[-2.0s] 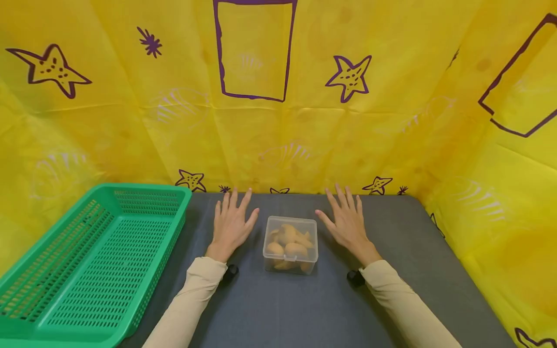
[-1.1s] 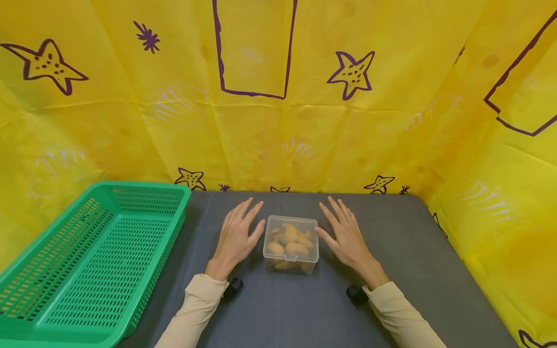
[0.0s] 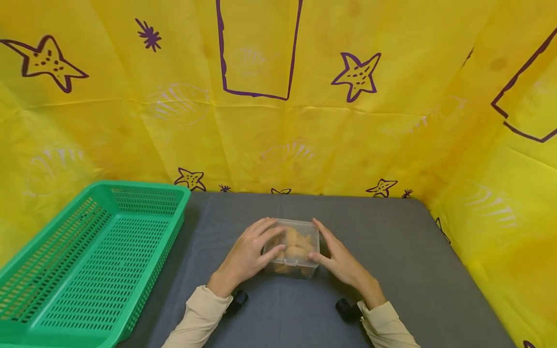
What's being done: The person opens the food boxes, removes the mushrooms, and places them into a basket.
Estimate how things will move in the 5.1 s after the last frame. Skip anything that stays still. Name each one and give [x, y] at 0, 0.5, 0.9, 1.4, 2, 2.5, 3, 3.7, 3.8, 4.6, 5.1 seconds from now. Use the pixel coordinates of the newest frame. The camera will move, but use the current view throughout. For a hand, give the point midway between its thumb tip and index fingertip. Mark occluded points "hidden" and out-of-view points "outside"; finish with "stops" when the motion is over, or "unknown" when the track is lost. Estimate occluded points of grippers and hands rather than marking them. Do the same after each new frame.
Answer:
left hand: [280, 241] [290, 252] [293, 262] [294, 260] [294, 261] [292, 262] [293, 263] [292, 262] [292, 262] [291, 264] [291, 259]
right hand: [308, 237] [304, 245] [304, 246] [304, 245] [304, 246] [301, 248] stops

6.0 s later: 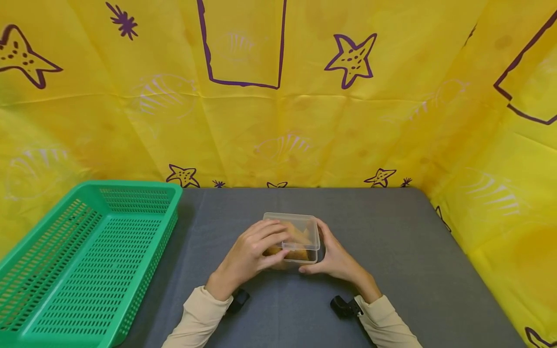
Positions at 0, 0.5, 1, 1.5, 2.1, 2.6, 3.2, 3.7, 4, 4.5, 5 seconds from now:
left hand: [287, 246] [271, 232] [262, 224] [256, 219] [268, 228] [276, 235] [283, 238] stops

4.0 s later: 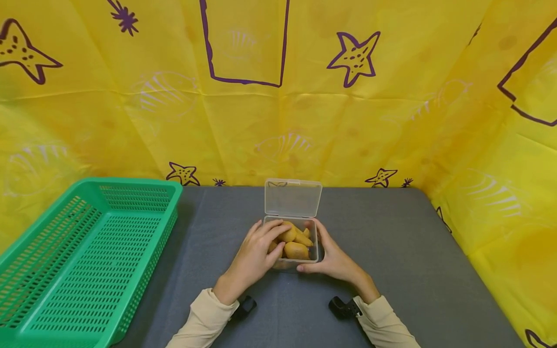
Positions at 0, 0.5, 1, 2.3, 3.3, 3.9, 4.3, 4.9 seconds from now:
tan mushroom: [293, 234] [292, 236] [291, 235] [278, 234] [271, 234] [268, 231] [266, 229] [258, 226]
left hand: [285, 237] [284, 237] [285, 237] [272, 235] [266, 235] [263, 231] [261, 229] [253, 225]

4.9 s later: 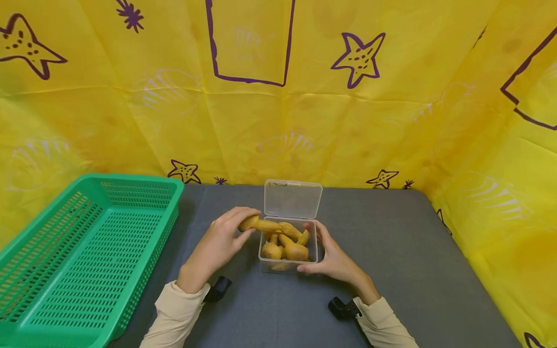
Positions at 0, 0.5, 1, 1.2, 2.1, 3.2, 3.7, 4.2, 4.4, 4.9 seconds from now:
tan mushroom: [259, 225] [248, 219] [227, 222] [215, 227] [160, 248] [98, 277] [101, 285] [100, 297] [99, 298] [92, 315]
left hand: [254, 224] [243, 220] [220, 224] [208, 228] [155, 246] [87, 276] [96, 284] [100, 296] [101, 297] [101, 283]

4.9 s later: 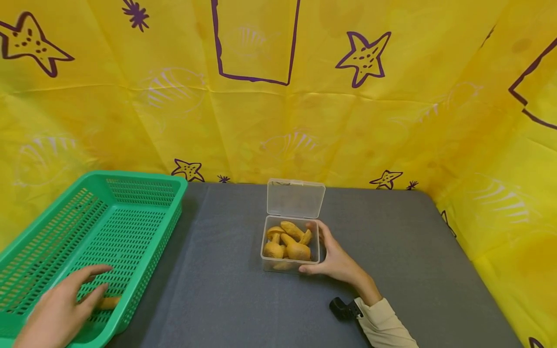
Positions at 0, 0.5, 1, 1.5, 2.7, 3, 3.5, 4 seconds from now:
left hand: [105, 278] [116, 279] [149, 267] [172, 259] [254, 253] [267, 251] [281, 247] [291, 248]

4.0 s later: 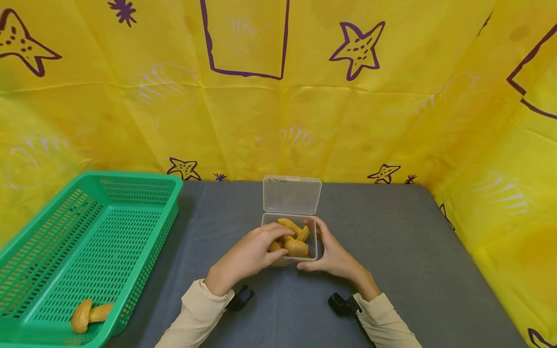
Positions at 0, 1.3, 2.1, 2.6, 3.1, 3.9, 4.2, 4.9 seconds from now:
tan mushroom: [295, 246] [298, 247] [290, 240] [277, 243] [273, 245] [230, 233] [209, 230] [174, 238]
left hand: [289, 245] [298, 251] [289, 243] [277, 246] [275, 249] [230, 237] [209, 235] [175, 244]

